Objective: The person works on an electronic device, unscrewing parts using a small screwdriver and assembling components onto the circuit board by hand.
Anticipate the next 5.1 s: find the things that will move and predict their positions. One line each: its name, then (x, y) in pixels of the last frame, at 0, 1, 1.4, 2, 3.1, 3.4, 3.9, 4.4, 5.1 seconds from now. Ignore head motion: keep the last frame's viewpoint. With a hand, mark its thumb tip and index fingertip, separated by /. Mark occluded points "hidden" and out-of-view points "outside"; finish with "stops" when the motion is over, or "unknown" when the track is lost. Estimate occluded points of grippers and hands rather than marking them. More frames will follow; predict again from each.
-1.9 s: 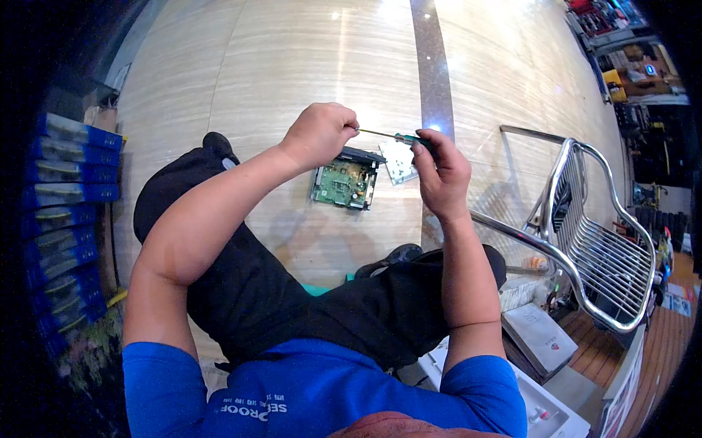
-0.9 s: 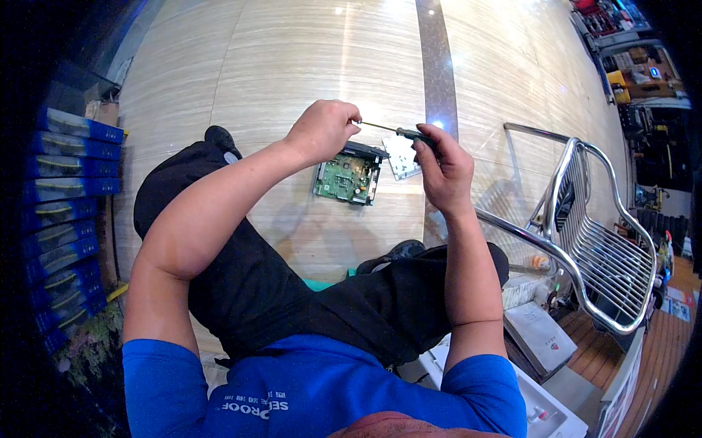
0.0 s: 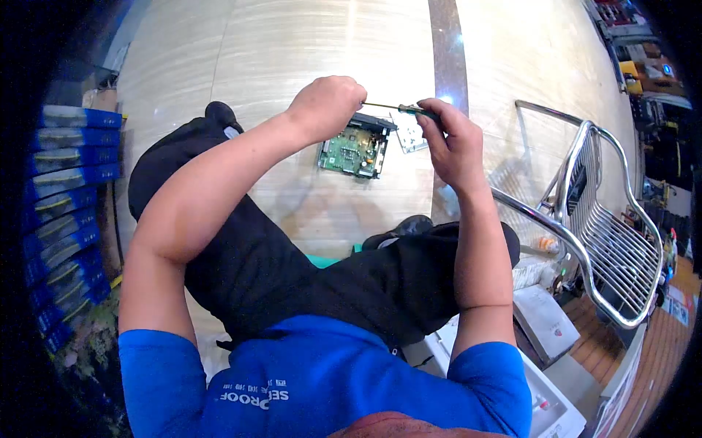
small green-handled screwdriver: (404, 108) (403, 108) (403, 109) (405, 109) (393, 118) (390, 121) stops
left hand: (352, 102)/(351, 105) (358, 109)/(355, 107) (359, 109)/(356, 106) (352, 97)/(350, 88) (108, 337)/(149, 384) (115, 340)/(151, 381) (122, 334)/(152, 371) (127, 334)/(153, 368) (128, 343)/(157, 371)

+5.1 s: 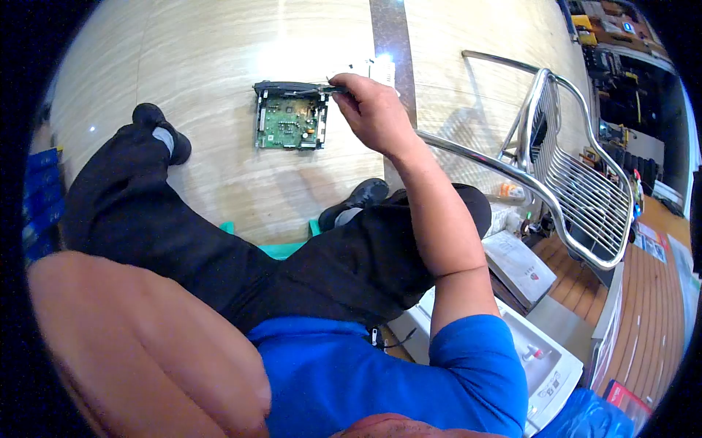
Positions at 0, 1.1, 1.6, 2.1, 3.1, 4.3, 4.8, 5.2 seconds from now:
small green-handled screwdriver: (326, 90) (294, 114) (292, 111) (292, 111) (291, 112) stops
right hand: (336, 96)/(336, 82) (294, 120)/(294, 113) (293, 115)/(294, 109) (292, 114)/(293, 109) (291, 116)/(292, 110) (283, 118)/(288, 115) stops

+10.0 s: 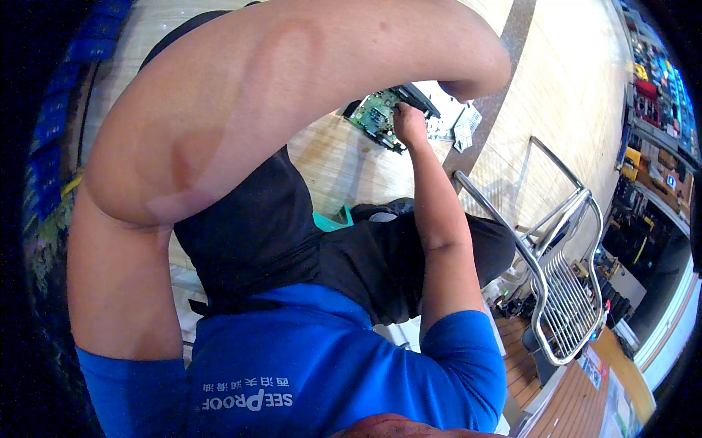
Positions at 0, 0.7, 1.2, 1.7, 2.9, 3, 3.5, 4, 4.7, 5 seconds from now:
left hand: (438, 82)/(444, 77) (428, 82)/(436, 75) (425, 88)/(433, 81) (428, 82)/(436, 74) unknown

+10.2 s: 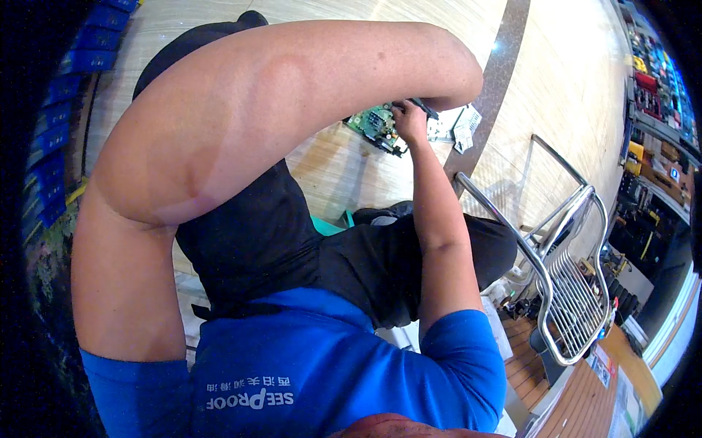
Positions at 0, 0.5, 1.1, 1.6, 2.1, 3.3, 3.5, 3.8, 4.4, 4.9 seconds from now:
left hand: (416, 95)/(424, 90) (415, 95)/(424, 91) (416, 96)/(423, 89) (418, 98)/(425, 92) (417, 98)/(423, 91) (413, 94)/(423, 90) (413, 93)/(423, 91) (413, 94)/(424, 91) (436, 110)/(432, 98) (430, 119)/(428, 103)

